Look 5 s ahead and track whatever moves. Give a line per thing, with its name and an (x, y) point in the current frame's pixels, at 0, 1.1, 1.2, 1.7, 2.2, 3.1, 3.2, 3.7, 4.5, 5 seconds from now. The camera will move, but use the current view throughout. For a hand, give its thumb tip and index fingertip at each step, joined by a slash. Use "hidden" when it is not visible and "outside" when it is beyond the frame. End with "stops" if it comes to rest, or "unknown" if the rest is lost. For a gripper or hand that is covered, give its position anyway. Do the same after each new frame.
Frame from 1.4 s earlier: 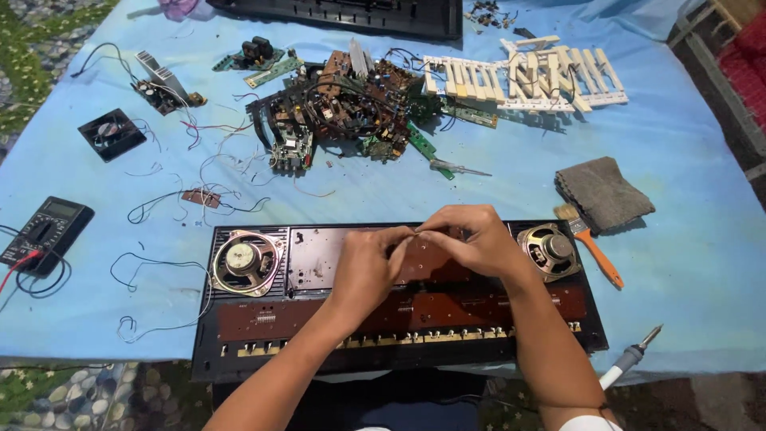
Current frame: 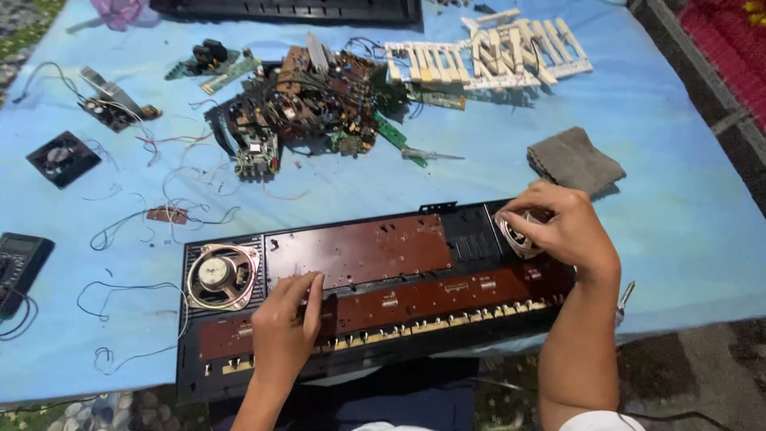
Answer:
short thin yellow wire: (503, 219) hidden hidden hidden hidden hidden (532, 274) (531, 276) (534, 273) (535, 270)
left hand: (317, 283)/(315, 274) (350, 310)/(347, 304) (350, 311)/(348, 305) (350, 314)/(348, 306) (351, 314)/(348, 308) (350, 317)/(349, 310) (350, 317)/(349, 310) stops
right hand: (505, 219)/(503, 209) (536, 251)/(538, 245) (536, 251)/(538, 245) (536, 256)/(537, 252) (534, 259)/(535, 253) (537, 265)/(538, 259) (537, 266)/(539, 259) (537, 264)/(535, 263) (530, 266)/(530, 249) (538, 283)/(541, 272)

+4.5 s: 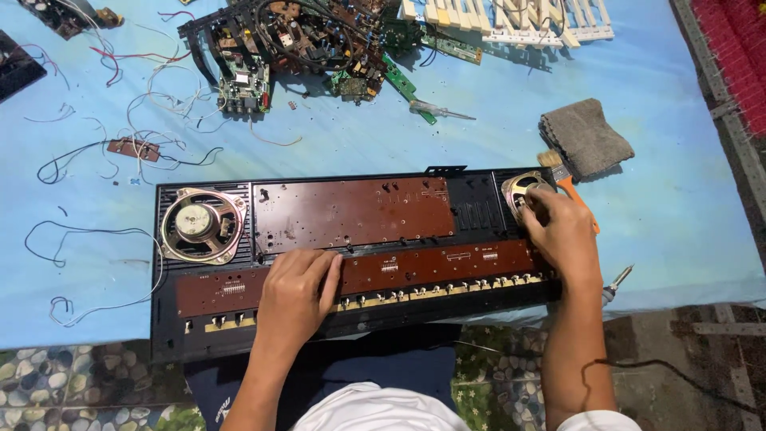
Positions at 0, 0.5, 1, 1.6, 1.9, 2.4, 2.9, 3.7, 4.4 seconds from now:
short thin yellow wire: (529, 218) (531, 216) (527, 218) (521, 229) (518, 228) (518, 230) (523, 232) (523, 223) (524, 222)
right hand: (527, 211)/(530, 194) (533, 229)/(537, 218) (526, 231)/(533, 222) (533, 209)/(542, 192) (532, 219)/(539, 195) (531, 218)/(541, 193) (527, 233)/(536, 207) (523, 232)/(526, 224) (526, 223)/(527, 218)

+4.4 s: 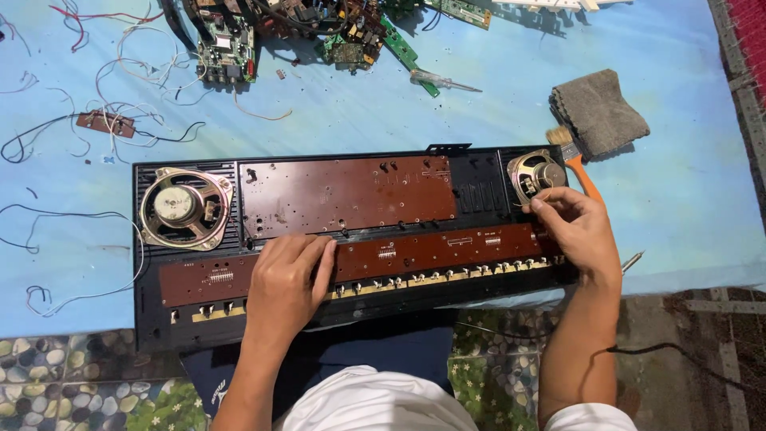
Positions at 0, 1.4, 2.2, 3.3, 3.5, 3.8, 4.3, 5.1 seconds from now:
right hand: (532, 204)/(533, 198) (527, 214)/(526, 206) (521, 222)/(518, 214) (517, 221)/(518, 215) (517, 220)/(518, 214) (515, 220)/(517, 211) (543, 224)/(543, 205) (525, 197)/(527, 190)

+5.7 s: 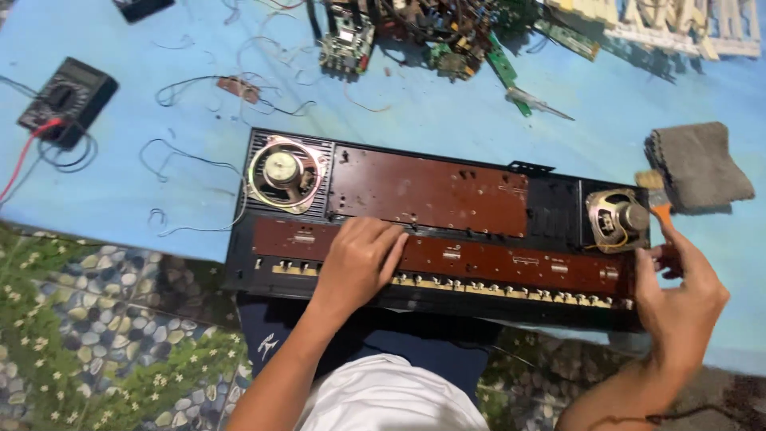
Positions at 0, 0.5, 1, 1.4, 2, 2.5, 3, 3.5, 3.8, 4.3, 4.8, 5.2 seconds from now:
left hand: (400, 240)/(399, 231) (389, 254)/(392, 223) (382, 245)/(390, 228) (381, 239)/(389, 224) (379, 235)/(385, 213) (377, 234)/(382, 213) (376, 238)/(381, 217) (371, 238)/(376, 217) (368, 240)/(372, 217) (368, 240)/(372, 219) (369, 244)/(373, 218) (369, 260)/(377, 219)
right hand: (649, 252)/(669, 227) (534, 253)/(538, 238) (498, 245)/(494, 237) (503, 232)/(498, 227) (438, 231)/(440, 210) (438, 232)/(439, 209) (437, 235)/(437, 212) (434, 233)/(435, 211) (432, 233)/(433, 211) (431, 234)/(433, 214) (433, 235)/(434, 213) (441, 227)/(439, 204)

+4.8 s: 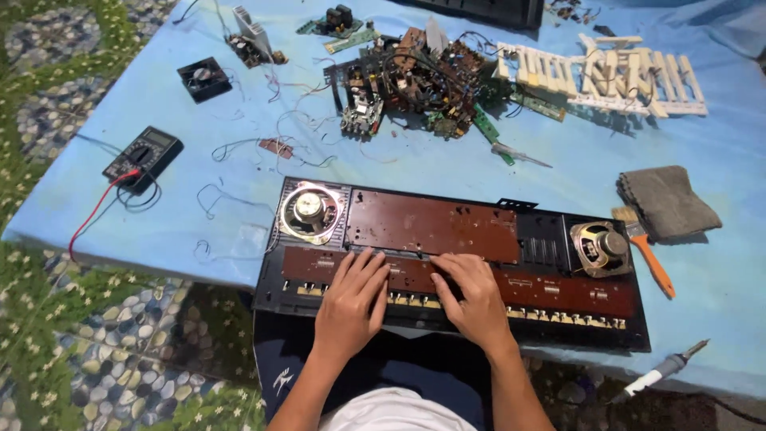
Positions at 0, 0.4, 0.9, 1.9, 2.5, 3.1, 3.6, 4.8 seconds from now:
curved thin yellow wire: (379, 160) (379, 160) (379, 160) (379, 160) (409, 155) (418, 320) (436, 358) (443, 364)
left hand: (383, 287)/(385, 264) (383, 302)/(388, 265) (382, 317)/(384, 274) (380, 323)/(381, 270) (381, 324)/(372, 273) (405, 329)/(399, 329) (416, 362)/(403, 368) (440, 376)/(424, 377)
right hand: (435, 279)/(435, 260) (442, 273)/(439, 255) (438, 293)/(448, 249) (386, 169)/(386, 144) (404, 157)/(410, 159) (439, 316)/(434, 310) (508, 329)/(501, 324) (453, 371)/(450, 363)

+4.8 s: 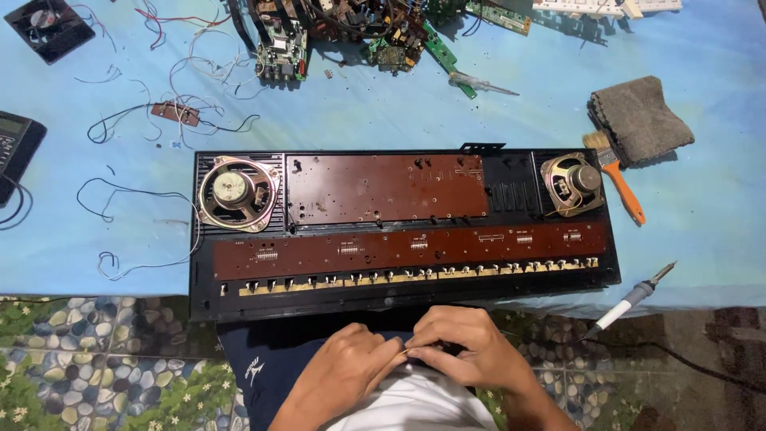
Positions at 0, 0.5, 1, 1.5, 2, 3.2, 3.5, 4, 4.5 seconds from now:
curved thin yellow wire: (405, 350) (448, 302) (469, 237) (467, 237) (449, 229) (448, 195) (447, 197) (452, 202) (457, 207)
left hand: (404, 356)/(387, 359) (387, 349)/(379, 346) (361, 322)/(366, 302) (376, 293)/(378, 275) (444, 286)/(444, 238) (442, 277)/(441, 228) stops
right hand: (415, 356)/(412, 349) (469, 307)/(470, 306) (482, 247)/(484, 244) (475, 243)/(476, 236) (465, 229)/(454, 224) (463, 201)/(454, 200) (457, 187)/(451, 182) (452, 182)/(446, 179) (459, 187)/(456, 180)

